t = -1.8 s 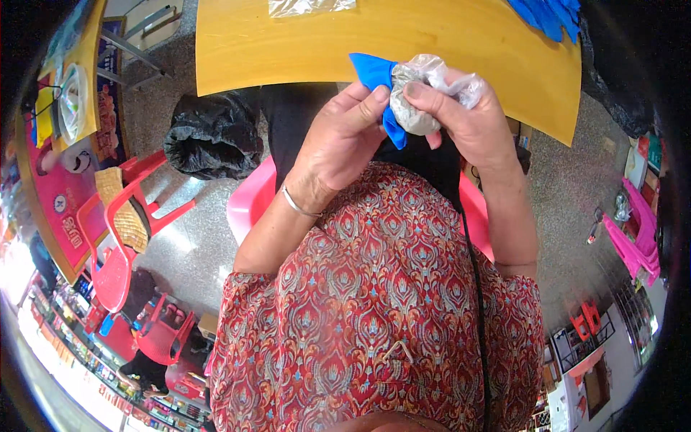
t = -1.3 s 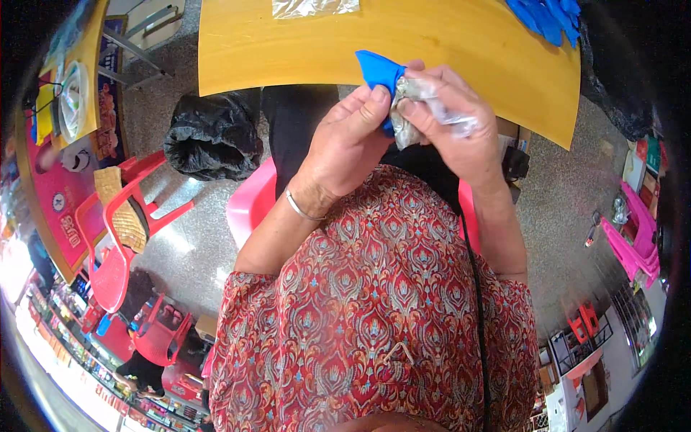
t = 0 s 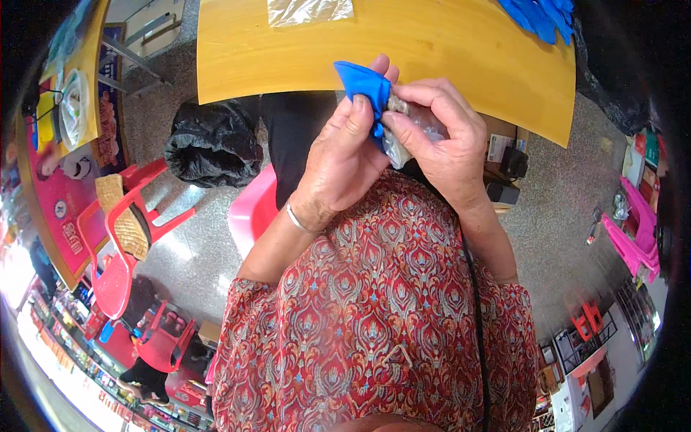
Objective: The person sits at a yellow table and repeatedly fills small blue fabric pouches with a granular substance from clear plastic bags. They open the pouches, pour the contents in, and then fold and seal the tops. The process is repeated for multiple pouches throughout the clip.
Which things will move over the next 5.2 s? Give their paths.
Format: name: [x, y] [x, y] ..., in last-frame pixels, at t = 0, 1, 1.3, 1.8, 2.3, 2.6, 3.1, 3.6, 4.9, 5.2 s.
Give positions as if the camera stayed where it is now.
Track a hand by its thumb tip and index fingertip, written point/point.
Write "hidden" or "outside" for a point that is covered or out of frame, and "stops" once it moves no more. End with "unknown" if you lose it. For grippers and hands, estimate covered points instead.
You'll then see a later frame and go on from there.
blue fabric pouch: [367, 89] [379, 100] [376, 95] [367, 88] [379, 85] [390, 74] [392, 66] [393, 65] [366, 65] [354, 59]
small clear plastic bag of granules: [404, 127] [401, 148] [398, 144] [387, 126] [398, 104] [408, 104] [403, 94] [403, 98] [382, 80] [369, 91]
left hand: [361, 95]/[383, 66] [382, 109]/[411, 108] [391, 107]/[412, 103] [371, 99]/[384, 95] [385, 116]/[378, 102] [382, 111]/[358, 86] [381, 107]/[378, 98] [379, 86]/[373, 78] [348, 66]/[375, 61] [341, 69]/[370, 56]
right hand: [389, 120]/[402, 91] [395, 109]/[395, 92] [396, 93]/[405, 90] [389, 102]/[396, 92] [390, 98]/[399, 70] [399, 86]/[405, 58] [390, 84]/[402, 49] [393, 83]/[395, 51] [381, 93]/[390, 82] [365, 116]/[375, 86]

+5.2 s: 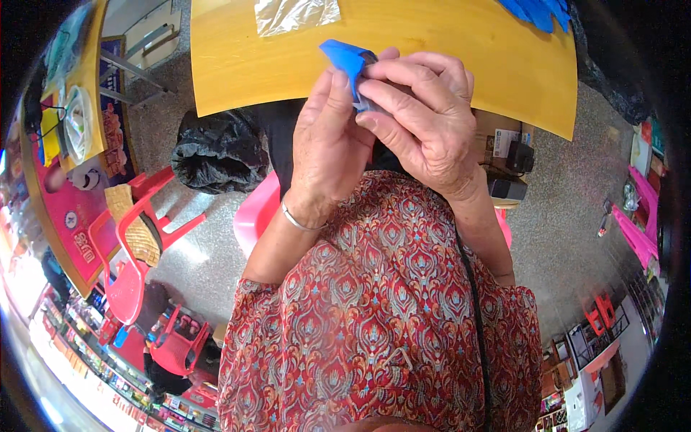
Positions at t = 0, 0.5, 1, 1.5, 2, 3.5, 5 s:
blue fabric pouch: [350, 64] [342, 68] [340, 68] [357, 124] [340, 93] [346, 111] [347, 105]
small clear plastic bag of granules: [367, 95] [363, 110] [363, 122] [375, 143] [370, 79] [379, 106] [384, 98]
left hand: [337, 75]/[367, 59] [329, 75]/[375, 66] [337, 79]/[370, 86] [336, 79]/[396, 114] [360, 99]/[354, 63] [329, 91]/[339, 76] [328, 84]/[349, 56]
right hand: [365, 121]/[372, 90] [365, 129]/[365, 91] [375, 116]/[367, 85] [389, 145]/[363, 106] [392, 84]/[380, 65] [391, 115]/[375, 100] [377, 103]/[361, 87]

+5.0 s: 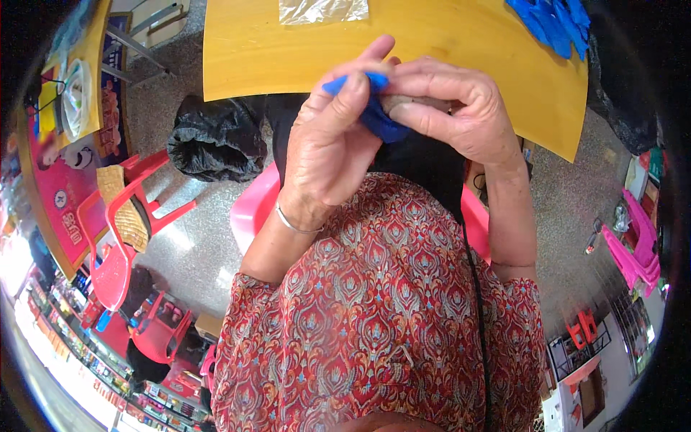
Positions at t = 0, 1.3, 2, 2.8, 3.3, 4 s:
blue fabric pouch: [374, 106] [363, 73] [378, 91] [402, 48] [408, 61] [404, 67]
small clear plastic bag of granules: [408, 104] [397, 77] [427, 98] [427, 94] [427, 92] [436, 94]
left hand: [359, 82]/[379, 57] [384, 81]/[385, 57] [404, 114]/[387, 58] [401, 96]/[388, 85] [405, 97]/[401, 93] [402, 85]/[403, 71]
right hand: [400, 107]/[386, 90] [405, 90]/[393, 68] [413, 100]/[404, 76] [412, 74]/[414, 55] [404, 69]/[407, 49] [420, 73]/[408, 43]

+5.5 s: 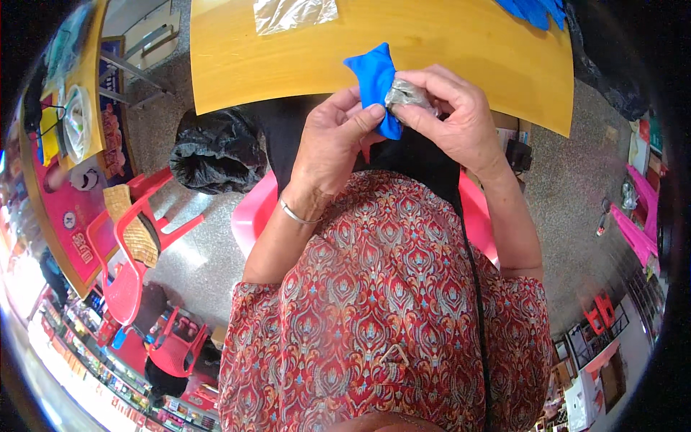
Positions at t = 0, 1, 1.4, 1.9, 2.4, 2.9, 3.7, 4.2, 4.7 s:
blue fabric pouch: [376, 84] [382, 86] [373, 75] [379, 65] [377, 69] [372, 72] [359, 79] stops
small clear plastic bag of granules: [409, 97] [416, 95] [403, 92] [403, 89] [404, 82] [401, 79] [389, 83] [387, 106] [392, 100]
left hand: [379, 105]/[382, 88] [374, 102]/[388, 84] [385, 106]/[362, 85] [372, 97]/[363, 90] [379, 106]/[372, 101] [356, 70]/[370, 54] [351, 85]/[360, 60] [366, 93]/[367, 58] [367, 93]/[366, 55]
right hand: [403, 111]/[399, 78] [401, 100]/[389, 65] [396, 91]/[390, 66] [394, 84]/[389, 51] [383, 87]/[379, 54] [382, 75]/[391, 51] [388, 109]/[380, 79] [393, 120]/[380, 91] [399, 108]/[392, 86]

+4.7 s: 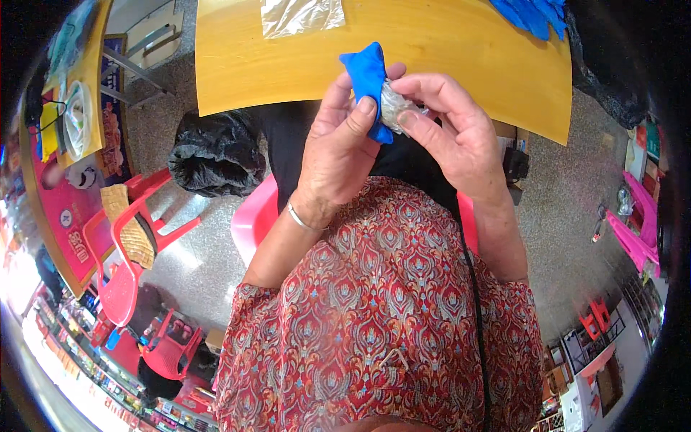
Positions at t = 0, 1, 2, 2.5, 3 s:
blue fabric pouch: [368, 84] [371, 83] [358, 87] [349, 79] [355, 76]
small clear plastic bag of granules: [396, 108] [389, 95] [377, 107] [368, 101] [374, 88]
left hand: [372, 101]/[371, 63] [378, 94]/[387, 72] [369, 106]/[375, 62] [335, 80]/[368, 55] [357, 88]/[371, 65]
right hand: [403, 116]/[396, 94] [383, 117]/[374, 84] [385, 157]/[379, 103] [358, 161]/[365, 96] [374, 119]/[374, 84]

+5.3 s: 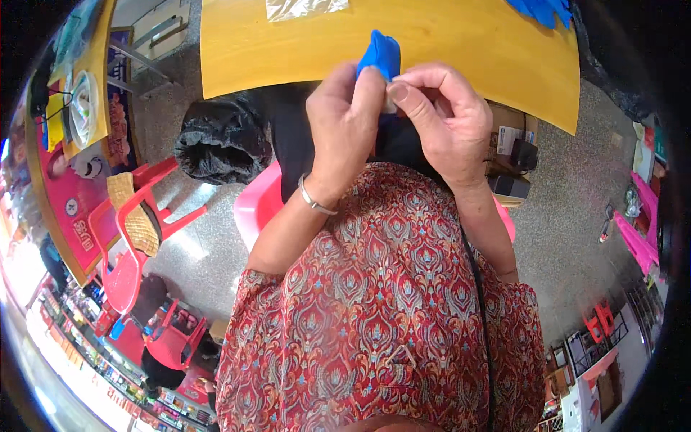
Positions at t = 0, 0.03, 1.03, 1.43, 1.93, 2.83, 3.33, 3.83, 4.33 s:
blue fabric pouch: [380, 58] [380, 58] [383, 66] [379, 57] [375, 86] [381, 63] [376, 60] [363, 52] [350, 66]
small clear plastic bag of granules: [390, 97] [389, 97] [381, 85] [388, 78] [396, 78] [394, 72] [391, 61] [386, 47] hidden
left hand: [374, 73]/[383, 77] [374, 69]/[385, 77] [386, 75]/[380, 67] [383, 89]/[369, 58] [377, 100]/[353, 69] [358, 67]/[356, 61] [354, 69]/[354, 66] [345, 51]/[340, 26] [311, 55]/[348, 23]
right hand: [397, 88]/[400, 84] [398, 85]/[400, 81] [398, 89]/[402, 81] [393, 94]/[400, 63] [399, 91]/[393, 65] [396, 85]/[391, 61] [392, 73]/[384, 55] [387, 50]/[375, 39] [382, 83]/[361, 56]

